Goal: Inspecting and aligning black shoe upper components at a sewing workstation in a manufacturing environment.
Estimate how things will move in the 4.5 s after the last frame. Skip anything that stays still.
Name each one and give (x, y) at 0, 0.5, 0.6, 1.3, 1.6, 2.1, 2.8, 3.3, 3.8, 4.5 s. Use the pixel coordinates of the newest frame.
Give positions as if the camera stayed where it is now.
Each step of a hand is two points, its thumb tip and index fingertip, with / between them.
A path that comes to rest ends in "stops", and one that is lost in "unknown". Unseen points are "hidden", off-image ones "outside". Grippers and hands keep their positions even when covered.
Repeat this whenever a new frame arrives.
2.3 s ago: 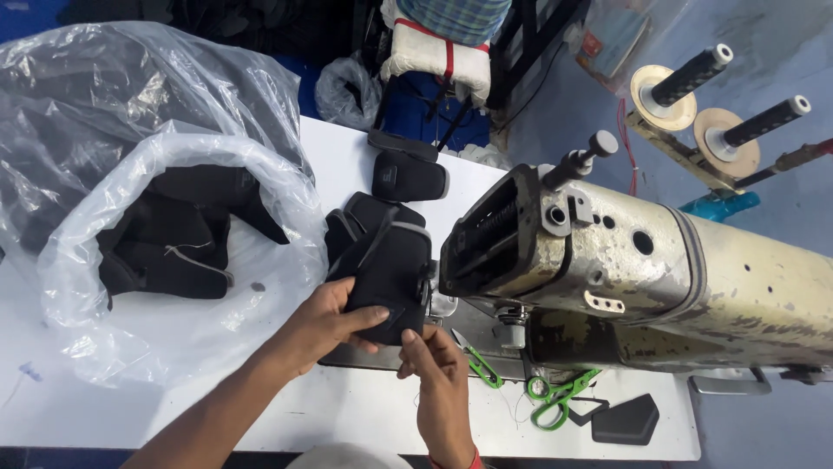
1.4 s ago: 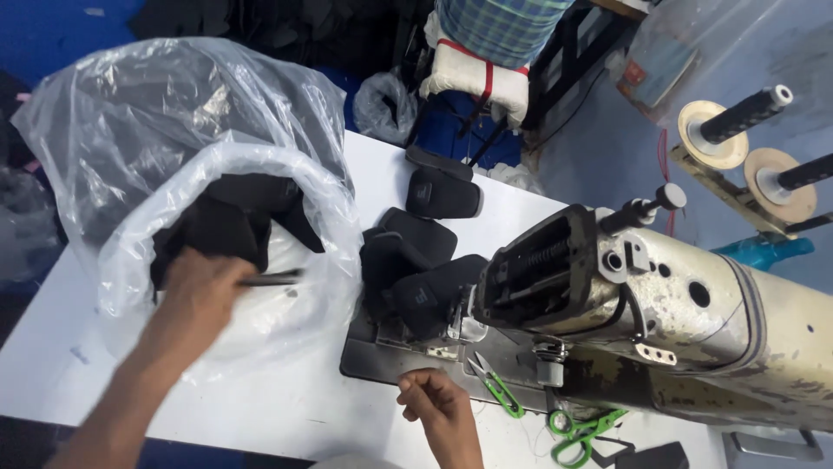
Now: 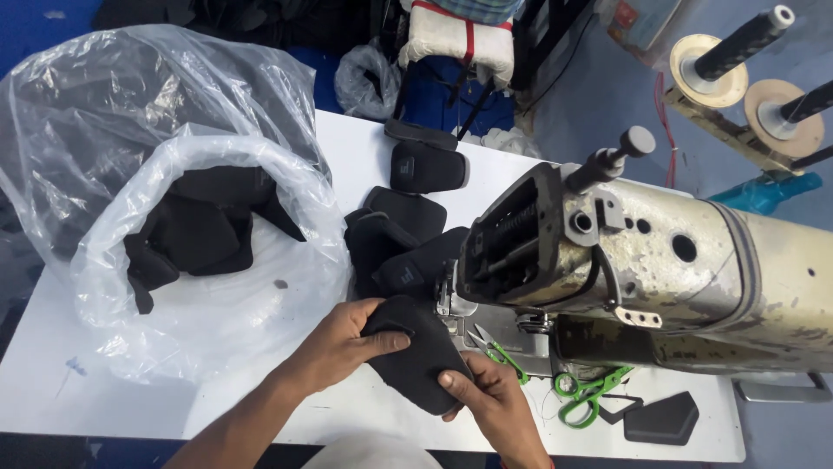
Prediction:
black shoe tongue piece: (416, 353) (419, 333) (419, 335) (416, 303) (419, 277) (388, 275) (402, 326) (406, 293) (422, 268) (423, 268)
left hand: (409, 341)/(415, 324) (419, 304)/(420, 308) (420, 303)/(420, 304) (433, 275)/(438, 268) (440, 252)/(441, 245) (383, 264)/(390, 246) (395, 363)/(401, 353) (398, 320)/(404, 316) (410, 250)/(396, 235) (230, 192)/(201, 182)
right hand: (445, 373)/(436, 375) (446, 355)/(435, 358) (447, 355)/(435, 359) (427, 339)/(413, 346) (418, 319)/(406, 330) (437, 317)/(419, 330) (443, 333)/(437, 322) (425, 343)/(419, 355) (401, 358)/(393, 364) (413, 382)/(408, 389)

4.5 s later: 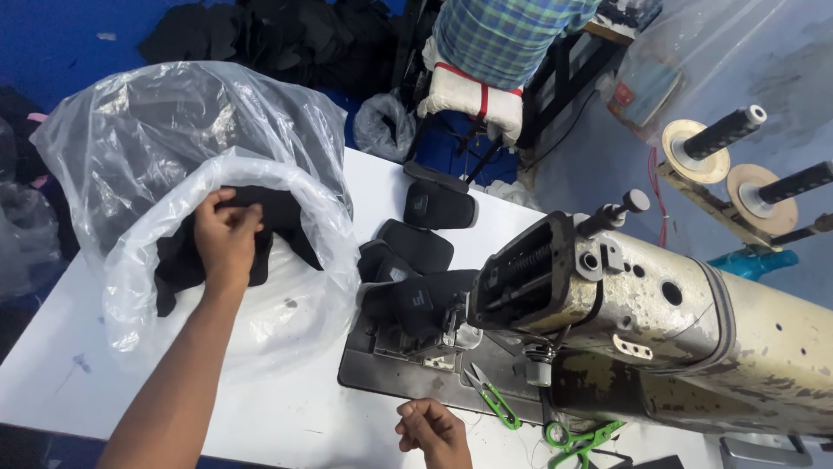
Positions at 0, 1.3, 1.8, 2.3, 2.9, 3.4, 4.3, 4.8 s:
black shoe tongue piece: hidden (229, 294) (410, 387) (410, 397) (428, 380) (430, 346) (427, 321) (429, 286)
left hand: (259, 207)/(232, 195) (224, 312)/(208, 308) (394, 370)/(385, 314) (411, 382)/(414, 370) (434, 357)/(438, 342) (442, 305)/(439, 311) (453, 291)/(450, 287) (441, 261)/(442, 249)
right hand: (409, 408)/(403, 415) (400, 412)/(396, 415) (446, 414)/(445, 396) (482, 410)/(454, 394) (470, 395)/(449, 399) (463, 360)/(445, 369) (441, 350)/(422, 359) (435, 330)/(417, 338)

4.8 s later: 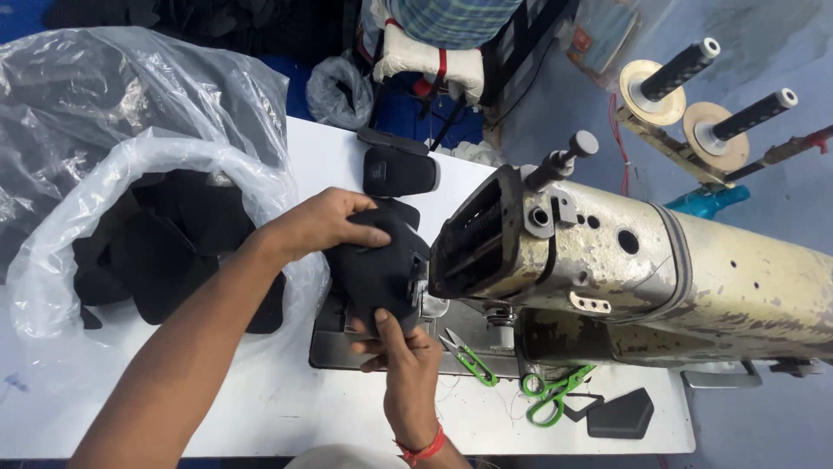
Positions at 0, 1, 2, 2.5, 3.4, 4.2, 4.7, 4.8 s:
black shoe tongue piece: (381, 268) (371, 329) (385, 274) (396, 267) stops
black shoe tongue piece: (264, 300) (264, 300) (264, 300) (253, 309) (380, 374) (388, 341) (393, 327) (394, 323)
left hand: (384, 243)/(388, 230) (360, 357)/(369, 354) (379, 262)/(361, 242) (260, 320)/(217, 284) (372, 380)/(379, 332) (385, 322)/(383, 318) (396, 304)/(381, 306) (393, 295)/(378, 294)
right hand: (385, 315)/(368, 324) (408, 339)/(398, 335) (374, 363)/(368, 368) (374, 377)/(368, 381) (402, 417)/(406, 372) (420, 360)/(411, 363) (415, 348)/(404, 358) (412, 341)/(400, 353)

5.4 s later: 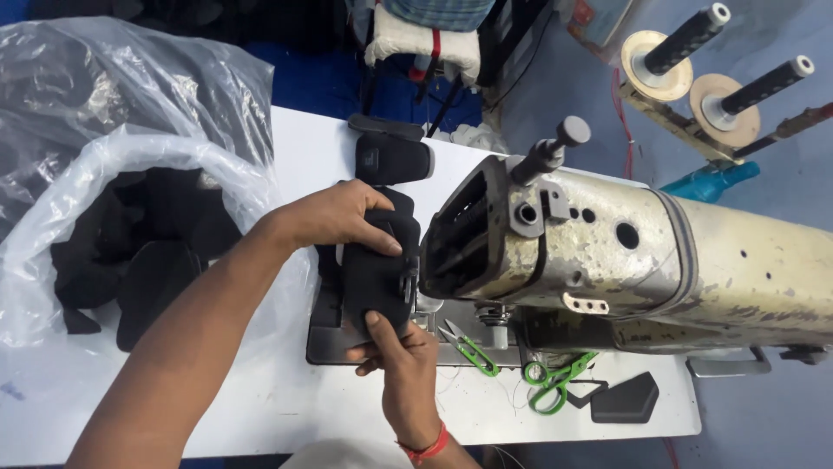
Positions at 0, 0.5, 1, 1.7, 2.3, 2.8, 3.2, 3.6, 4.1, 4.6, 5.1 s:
black shoe tongue piece: (379, 275) (341, 285) (353, 331) (361, 293) (377, 274) stops
black shoe tongue piece: (156, 289) (156, 289) (156, 289) (156, 289) (156, 289) (233, 340) (342, 362) (360, 385) (364, 395) (380, 383) (379, 331)
left hand: (395, 252)/(391, 241) (335, 288)/(338, 269) (343, 362)/(353, 360) (365, 326)/(366, 327) (310, 259)/(301, 248) (249, 357)/(236, 340) (336, 395)/(315, 306) (331, 370)/(345, 365) (354, 384)/(362, 363) (378, 378)/(383, 354) (377, 296)/(381, 298)
right hand: (375, 314)/(360, 324) (400, 318)/(381, 332) (399, 327)/(387, 326) (395, 338)/(388, 346) (372, 365)/(367, 374) (362, 379)/(351, 382) (400, 375)/(399, 348) (425, 404)/(408, 383) (418, 388)/(401, 375) (416, 392)/(405, 399) (405, 347)/(395, 356)

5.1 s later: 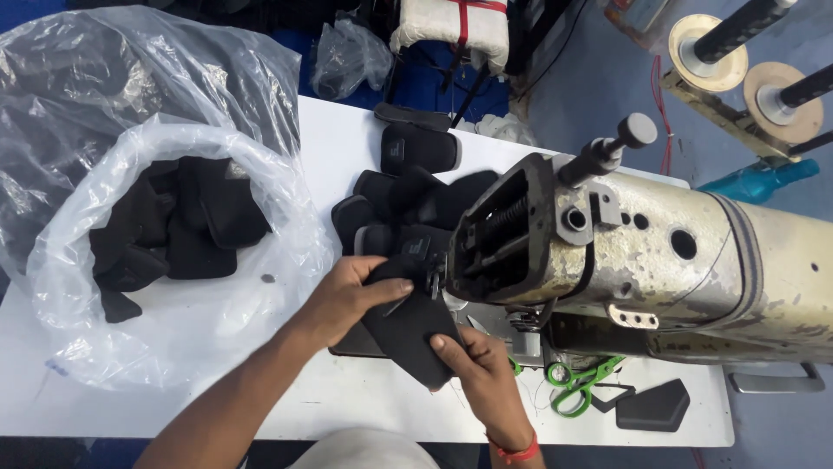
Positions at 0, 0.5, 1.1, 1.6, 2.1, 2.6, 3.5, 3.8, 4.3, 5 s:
black shoe tongue piece: (410, 323) (405, 306) (412, 267) (379, 281) (385, 324) (398, 290) (415, 267) stops
black shoe tongue piece: (233, 205) (233, 205) (233, 205) (233, 205) (233, 205) (233, 205) (239, 203) (240, 190) (243, 258) (345, 320)
black shoe tongue piece: hidden hidden hidden hidden hidden hidden hidden hidden (201, 332) (162, 343)
left hand: (408, 287)/(412, 289) (413, 272)/(416, 268) (427, 236)/(429, 225) (359, 274)/(365, 259) (376, 362)/(382, 346) (390, 319)/(396, 308) (244, 203)/(181, 180) (262, 178)/(171, 165) (247, 253)/(205, 241) (335, 352)/(342, 312)
right hand: (435, 340)/(424, 349) (426, 331)/(412, 345) (407, 305)/(391, 314) (430, 314)/(415, 333) (428, 322)/(415, 320) (415, 341)/(408, 342) (409, 370)/(402, 373) (405, 370)/(399, 373) (400, 366)/(394, 370) (403, 379)/(398, 354)

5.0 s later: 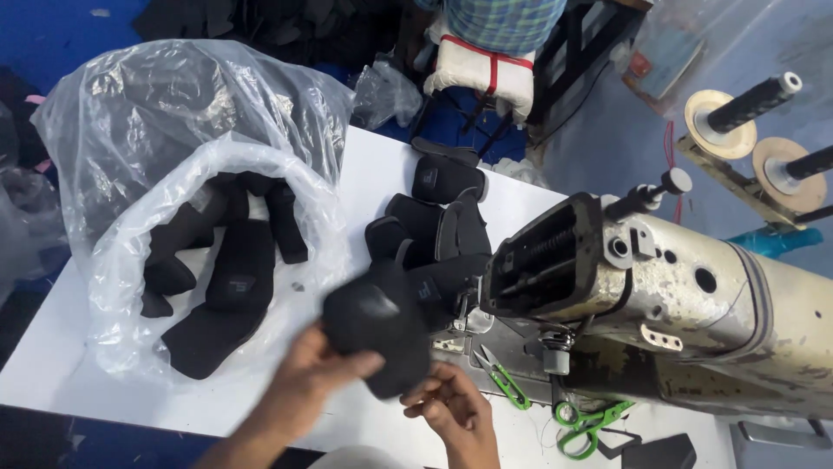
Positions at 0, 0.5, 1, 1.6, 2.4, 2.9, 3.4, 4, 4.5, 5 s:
black shoe tongue piece: (379, 331) (424, 368) (435, 373) (445, 353) (439, 323) (446, 295) (418, 282) (421, 340) (431, 311) (438, 286)
left hand: (372, 359)/(376, 323) (421, 384)/(415, 355) (436, 365)/(433, 345) (449, 334)/(441, 326) (455, 300)/(454, 293) (468, 275)/(464, 263) (420, 272)/(421, 255) (408, 363)/(415, 355) (423, 330)/(428, 327) (431, 278)/(421, 260)
right hand: (426, 395)/(421, 370) (444, 413)/(466, 354) (470, 402)/(460, 389) (474, 375)/(466, 386) (456, 350)/(434, 362) (443, 329)/(419, 336) (455, 325)/(434, 333) (465, 339)/(449, 338) (449, 365)/(441, 367) (427, 352)/(418, 357)

